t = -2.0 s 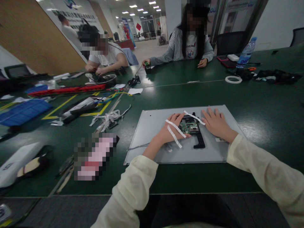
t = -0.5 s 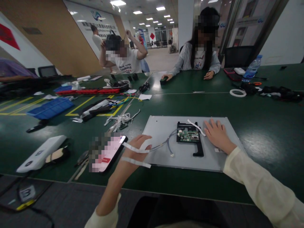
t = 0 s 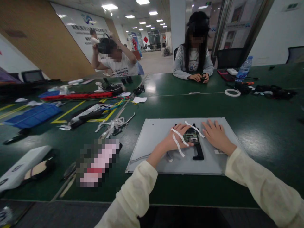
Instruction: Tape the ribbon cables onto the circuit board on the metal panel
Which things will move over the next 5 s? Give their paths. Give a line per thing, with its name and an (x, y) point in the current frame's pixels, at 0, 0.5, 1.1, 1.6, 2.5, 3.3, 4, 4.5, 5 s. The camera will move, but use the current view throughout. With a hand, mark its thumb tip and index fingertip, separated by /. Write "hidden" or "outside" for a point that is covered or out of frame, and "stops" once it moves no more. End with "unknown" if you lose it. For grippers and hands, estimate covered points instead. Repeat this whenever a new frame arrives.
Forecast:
white tape strip: (180, 136) (180, 136) (185, 130) stops
white tape strip: (178, 145) (179, 146) (185, 140) stops
left hand: (193, 146)/(192, 127) (195, 143)/(191, 128) (198, 133)/(195, 124) (195, 133)/(192, 125) (193, 132)/(193, 126) stops
right hand: (205, 131)/(203, 123) (204, 128)/(201, 127) (203, 130)/(201, 129) (202, 133)/(201, 133) (203, 132)/(204, 134) (202, 133)/(202, 136) (202, 133)/(202, 136) (201, 134)/(201, 136) (201, 134)/(201, 133)

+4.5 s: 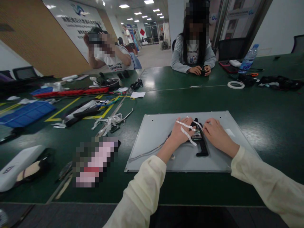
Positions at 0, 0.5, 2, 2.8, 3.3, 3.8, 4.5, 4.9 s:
left hand: (194, 128)/(194, 122) (194, 128)/(193, 122) (194, 127)/(194, 121) (193, 129)/(196, 124) (194, 128)/(196, 123) (196, 126)/(197, 116) (192, 125)/(192, 111) (186, 120)/(189, 107)
right hand: (204, 129)/(204, 131) (204, 129)/(203, 128) (207, 131)/(206, 134) (207, 130)/(205, 133) (207, 130)/(205, 133) (203, 127)/(199, 125) (197, 135)/(197, 135) (202, 133)/(202, 133)

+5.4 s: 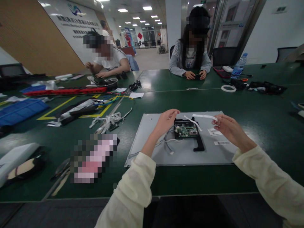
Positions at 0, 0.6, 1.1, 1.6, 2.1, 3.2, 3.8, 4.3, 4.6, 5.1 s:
white tape strip: (205, 117) (205, 131) (202, 137) stops
white tape strip: (171, 140) hidden hidden hidden hidden (173, 131) (178, 139) (178, 129) (180, 129) (173, 132)
left hand: (176, 113)/(180, 114) (198, 133)/(198, 137) (197, 135)/(193, 142) (197, 138)/(192, 143) (197, 140)/(192, 143) (176, 127)/(175, 128) (173, 136)/(175, 139) (173, 130)/(174, 130) (176, 132)/(177, 132) (168, 129)/(169, 129)
right hand: (218, 118)/(217, 121) (209, 129)/(211, 134) (206, 136)/(210, 140) (205, 137)/(210, 140) (205, 139)/(209, 141) (217, 134)/(215, 133) (185, 125)/(181, 125) (182, 136)/(178, 126) (185, 129)/(183, 127) (179, 138)/(175, 137)

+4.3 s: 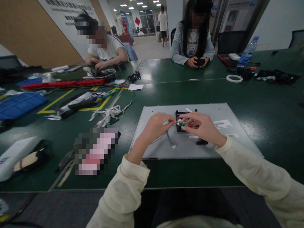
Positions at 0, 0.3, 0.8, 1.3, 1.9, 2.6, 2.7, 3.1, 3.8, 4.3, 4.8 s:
grey metal panel: (188, 131) (188, 131) (188, 131) (188, 131) (188, 131) (188, 131) (188, 131) (188, 131) (188, 131) (188, 130) (211, 121)
green circuit board in black bracket: (185, 123) (185, 123) (185, 123) (185, 123) (185, 123) (185, 123) (185, 123) (185, 123) (185, 123) (185, 123) (203, 110)
white tape strip: (180, 122) (181, 122) (174, 125) (170, 121) (171, 120) (168, 122) (169, 122) (168, 123) (170, 128) stops
grey cable with connectors: (168, 134) (168, 134) (168, 134) (168, 134) (167, 129) (163, 130) (164, 130) (163, 131) (162, 132) stops
left hand: (174, 123)/(175, 123) (177, 125)/(178, 125) (168, 121)/(169, 121) (161, 116)/(164, 108) (165, 126)/(168, 121) (163, 126)/(167, 122) (163, 125)/(168, 122) (165, 124)/(169, 121) (166, 120)/(166, 121) (160, 116)/(161, 118) (159, 114)/(159, 116)
right hand: (184, 129)/(180, 119) (187, 121)/(185, 119) (181, 131)/(176, 130) (178, 130)/(173, 129) (178, 128)/(173, 126) (177, 131)/(170, 128) (176, 131)/(169, 128) (171, 138)/(167, 131) (173, 147)/(171, 144) (174, 160)/(161, 156) (181, 128)/(172, 122)

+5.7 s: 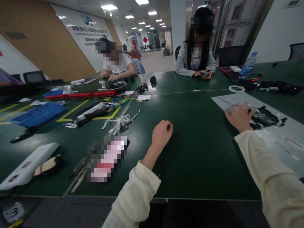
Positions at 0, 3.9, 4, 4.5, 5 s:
grey metal panel: (266, 130) (270, 125) stops
green circuit board in black bracket: (264, 118) hidden (199, 121) (193, 128) (191, 130)
white tape strip: (273, 115) hidden (209, 110) (200, 115) (198, 116)
white tape strip: (271, 127) hidden (206, 134) (200, 142) (200, 144)
white tape strip: hidden hidden (182, 119) (173, 127) (171, 128)
grey cable with connectors: (229, 103) hidden (176, 123) (167, 133) (164, 134)
left hand: (171, 126)/(171, 129) (170, 123)/(171, 122) (168, 120)/(168, 118) (173, 123)/(172, 123) (172, 121)/(171, 122)

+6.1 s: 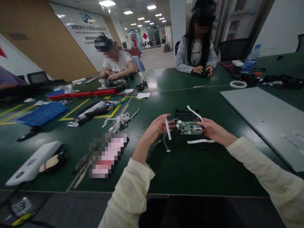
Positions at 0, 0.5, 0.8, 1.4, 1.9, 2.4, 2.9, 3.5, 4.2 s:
green circuit board in black bracket: (190, 128) (186, 132) (186, 130) (185, 131) (183, 129) (183, 127) (184, 130) stops
white tape strip: (195, 113) (191, 117) (189, 114) (188, 116) (187, 113) (188, 110) (187, 116) stops
white tape strip: (200, 141) (199, 143) (200, 139) (200, 139) (195, 141) (194, 140) (194, 141) (198, 137) (199, 138)
white tape strip: (168, 129) (166, 139) (168, 138) (167, 139) (166, 138) (166, 139) stops
grey cable with connectors: (164, 137) (162, 146) (165, 146) (164, 146) stops
left hand: (167, 117)/(171, 115) (173, 126)/(173, 121) (173, 124)/(172, 121) (173, 124)/(170, 122) (171, 122)/(168, 120) (171, 121)/(168, 118) (172, 124)/(170, 122) (172, 124)/(169, 120) (171, 123)/(169, 119)
right hand: (198, 124)/(196, 120) (197, 123)/(194, 124) (198, 123)/(198, 124) (199, 123)/(195, 124) (200, 138)/(194, 135) (200, 137)/(194, 133) (197, 138)/(196, 137) (204, 125)/(202, 126) (246, 111)/(250, 112)

